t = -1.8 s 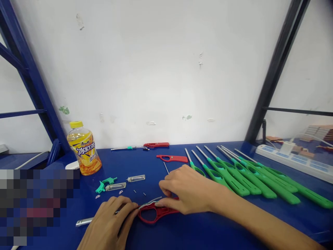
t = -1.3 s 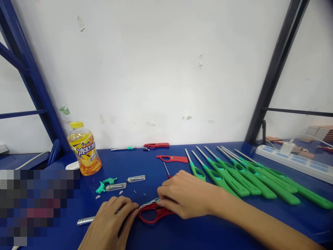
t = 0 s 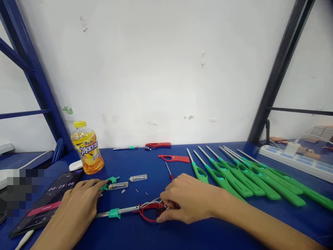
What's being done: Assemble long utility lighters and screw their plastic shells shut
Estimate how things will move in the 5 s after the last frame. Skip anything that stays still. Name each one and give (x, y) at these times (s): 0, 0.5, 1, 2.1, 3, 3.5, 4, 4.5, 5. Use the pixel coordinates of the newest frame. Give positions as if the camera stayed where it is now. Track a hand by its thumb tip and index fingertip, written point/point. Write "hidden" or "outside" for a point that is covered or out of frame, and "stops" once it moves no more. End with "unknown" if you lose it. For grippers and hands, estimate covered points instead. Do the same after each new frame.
open red lighter shell with metal tube: (152, 208) (153, 208) (154, 209) (157, 211) (158, 210) (157, 212) (157, 214) stops
green plastic trigger: (104, 187) (106, 189) (132, 199) (156, 208) (158, 209) (157, 209) (158, 209) (159, 210) (160, 211)
left hand: (97, 189)/(108, 184) (99, 188)/(109, 185) (126, 209)/(131, 195) (141, 207)/(151, 205) (141, 207)/(157, 203) (138, 208)/(156, 203) (139, 209)/(155, 205) (143, 209)/(157, 205) (154, 217)/(159, 209)
right hand: (158, 225)/(177, 212) (158, 225)/(177, 212) (169, 215)/(179, 214) (173, 214)/(183, 214) (170, 214)/(176, 210) (171, 210)/(176, 213) (172, 209)/(177, 213) (173, 210)/(180, 213) (170, 215)/(179, 214)

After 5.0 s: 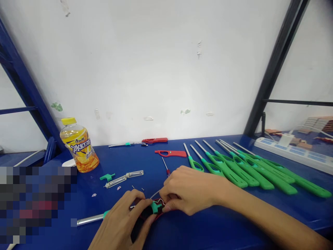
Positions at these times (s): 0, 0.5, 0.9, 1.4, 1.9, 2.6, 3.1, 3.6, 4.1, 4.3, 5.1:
right hand: (166, 210)/(175, 208) (165, 212)/(176, 208) (164, 211)/(174, 206) (162, 205)/(172, 202) (157, 201)/(166, 198) (159, 202)/(167, 199) (161, 216)/(172, 205) (162, 204)/(172, 204) (164, 207)/(170, 205) (165, 206)/(169, 206) (164, 210)/(170, 206)

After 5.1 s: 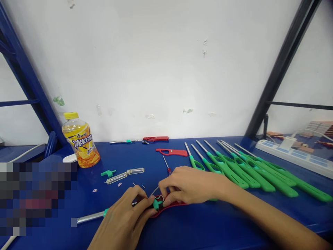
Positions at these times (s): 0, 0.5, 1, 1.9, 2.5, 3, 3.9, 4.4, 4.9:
clear gas tank: (136, 171) (136, 171) (136, 171) (136, 171) (136, 171) (136, 171) (134, 172) (152, 173) (153, 174)
left hand: (150, 206)/(155, 207) (154, 206)/(156, 206) (152, 205)/(155, 194) (151, 207)/(157, 196) (150, 206)/(157, 198) (149, 206)/(157, 202) (109, 188)/(121, 186) (115, 189)/(121, 196) unknown
right hand: (164, 208)/(171, 204) (164, 207)/(174, 203) (162, 187)/(167, 192) (160, 191)/(159, 197) (163, 197)/(162, 200) (156, 187)/(159, 189) (143, 197)/(136, 173) (151, 177)/(151, 172) (164, 171)/(154, 172)

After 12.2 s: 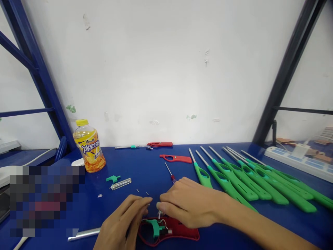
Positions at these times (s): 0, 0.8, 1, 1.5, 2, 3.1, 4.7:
clear gas tank: (162, 209) (163, 206) (163, 207) (162, 207) (161, 211) (161, 208) (180, 216)
left hand: (146, 209)/(154, 200) (151, 216)/(159, 205) (152, 216)/(159, 205) (151, 217)/(162, 212) (148, 219)/(161, 210) (150, 214)/(161, 207) (142, 230)/(147, 206)
right hand: (160, 206)/(175, 217) (163, 200)/(176, 209) (163, 199)/(175, 209) (160, 203)/(173, 210) (158, 208)/(173, 211) (158, 206)/(171, 208) (177, 230)/(182, 224)

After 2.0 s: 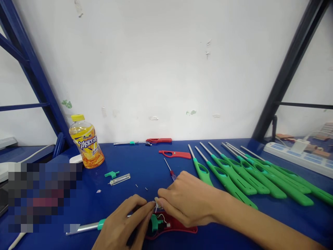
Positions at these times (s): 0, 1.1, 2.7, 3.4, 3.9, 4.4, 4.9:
clear gas tank: (160, 206) (159, 203) (178, 211) stops
left hand: (147, 213)/(160, 205) (149, 209)/(160, 202) (140, 224)/(146, 201) (131, 214)/(131, 226) (134, 223)/(139, 219) (153, 229)/(159, 216) (154, 228)/(160, 217)
right hand: (157, 203)/(172, 206) (157, 201)/(170, 203) (175, 224)/(180, 218) (175, 227)/(180, 220) (175, 226)/(178, 221) (175, 226)/(177, 220) (176, 227)/(180, 219)

